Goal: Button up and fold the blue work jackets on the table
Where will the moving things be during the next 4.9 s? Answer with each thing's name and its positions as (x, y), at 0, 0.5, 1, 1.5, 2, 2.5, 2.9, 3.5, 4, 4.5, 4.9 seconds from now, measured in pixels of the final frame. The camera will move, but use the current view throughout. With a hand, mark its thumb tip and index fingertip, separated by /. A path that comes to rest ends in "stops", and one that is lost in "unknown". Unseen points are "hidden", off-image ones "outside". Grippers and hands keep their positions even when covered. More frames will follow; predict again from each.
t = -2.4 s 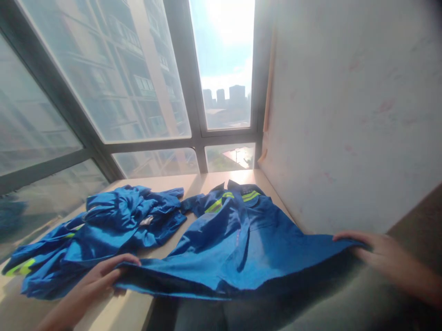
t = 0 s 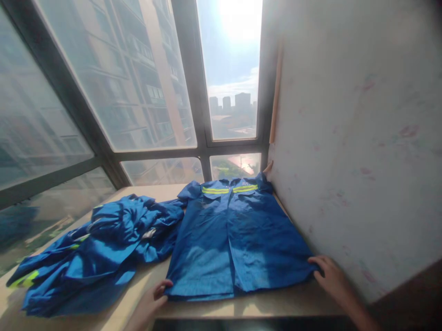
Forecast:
left hand: (172, 297)/(173, 288) (208, 273)/(216, 265) (230, 256)/(234, 245) (237, 266)/(241, 247) (237, 270)/(241, 250) (236, 269)/(240, 248) (234, 264)/(239, 246) (196, 273)/(198, 260) (179, 256)/(176, 249) (175, 237)/(176, 231) (169, 224)/(170, 224)
right hand: (317, 272)/(307, 264) (247, 264)/(240, 252) (228, 311)/(221, 282) (240, 247)/(234, 248) (226, 197)/(225, 193) (225, 198)/(226, 197) (233, 208)/(230, 204) (289, 261)/(288, 249) (256, 250)/(255, 240) (264, 261)/(262, 247) (264, 251)/(265, 249)

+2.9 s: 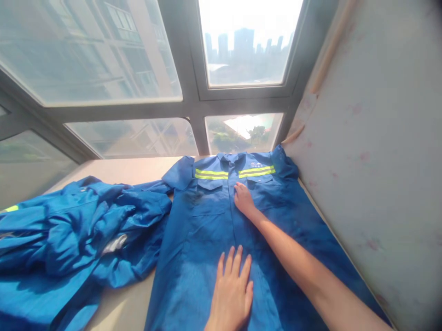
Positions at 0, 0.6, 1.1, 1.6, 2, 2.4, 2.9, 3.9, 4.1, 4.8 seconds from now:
blue work jacket with yellow reflective chest stripes: (235, 230) (237, 233) (237, 239) (240, 238) (240, 238) (237, 229) (233, 217) (236, 225) stops
crumpled pile of blue work jackets: (69, 241) (69, 241) (69, 241) (55, 258) (35, 258) (31, 262) stops
left hand: (245, 281)/(252, 257) (190, 295)/(192, 273) (162, 276)/(158, 261) (157, 241)/(159, 229) (146, 224)/(148, 221) unknown
right hand: (238, 193)/(233, 187) (321, 274)/(317, 255) (275, 259)/(272, 242) (286, 273)/(281, 252) (286, 260)/(285, 253) (249, 199)/(244, 194) stops

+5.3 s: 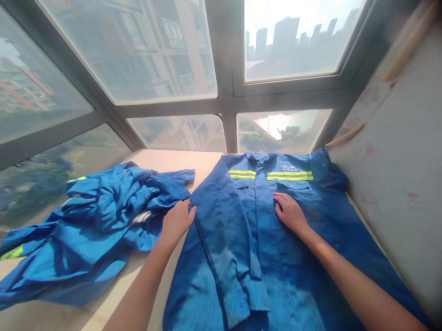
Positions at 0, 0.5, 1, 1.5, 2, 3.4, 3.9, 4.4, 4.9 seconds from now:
left hand: (198, 210)/(196, 212) (196, 199)/(195, 197) (204, 194)/(200, 183) (203, 240)/(198, 229) (186, 281)/(185, 255) outside/(192, 321) (217, 219)/(224, 212) (220, 189)/(221, 181) (240, 178)/(238, 170)
right hand: (277, 204)/(270, 198) (249, 256)/(247, 232) (251, 293)/(245, 267) (243, 312)/(239, 311) (222, 312)/(228, 328) outside (289, 265)/(281, 251) (295, 265)/(285, 248) (294, 273)/(281, 250)

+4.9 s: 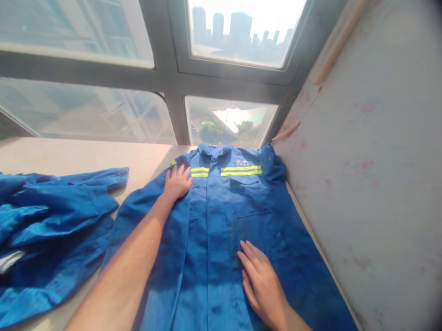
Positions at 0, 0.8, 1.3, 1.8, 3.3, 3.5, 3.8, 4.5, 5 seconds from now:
blue work jacket with yellow reflective chest stripes: (211, 228) (204, 230) (208, 236) (208, 241) (215, 305) (205, 276) (206, 279) (214, 262) (214, 228)
left hand: (192, 178)/(189, 169) (185, 181)/(184, 171) (200, 189)/(202, 183) (218, 211)/(221, 200) outside/(300, 318) outside outside (253, 260)/(254, 255) (245, 167)/(234, 158)
right hand: (247, 275)/(235, 255) (275, 148)/(274, 151) (257, 209)/(254, 208) (278, 195)/(281, 185) (360, 329)/(337, 297) outside/(331, 311) outside/(344, 320) (304, 223)/(304, 215) (287, 190)/(282, 188)

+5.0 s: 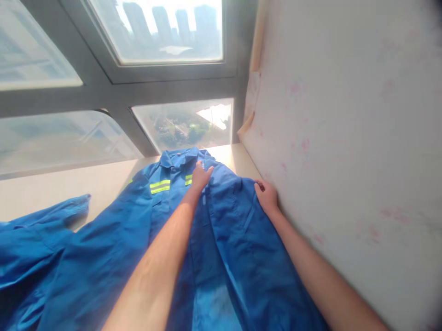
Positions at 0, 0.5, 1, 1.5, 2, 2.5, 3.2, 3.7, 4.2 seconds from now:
blue work jacket with yellow reflective chest stripes: (186, 239) (192, 235) (184, 242) (180, 252) (176, 257) (176, 261) (178, 268) (173, 280) (175, 275)
left hand: (212, 169)/(202, 162) (206, 163)/(201, 155) (240, 221)/(239, 220) outside outside outside outside outside/(295, 320) outside/(277, 303)
right hand: (255, 184)/(252, 183) (259, 185)/(257, 185) (239, 191)/(235, 183) (225, 182)/(224, 172) (206, 198)/(205, 190) (207, 200)/(208, 185) (299, 281)/(300, 255) (309, 328)/(293, 329) unknown

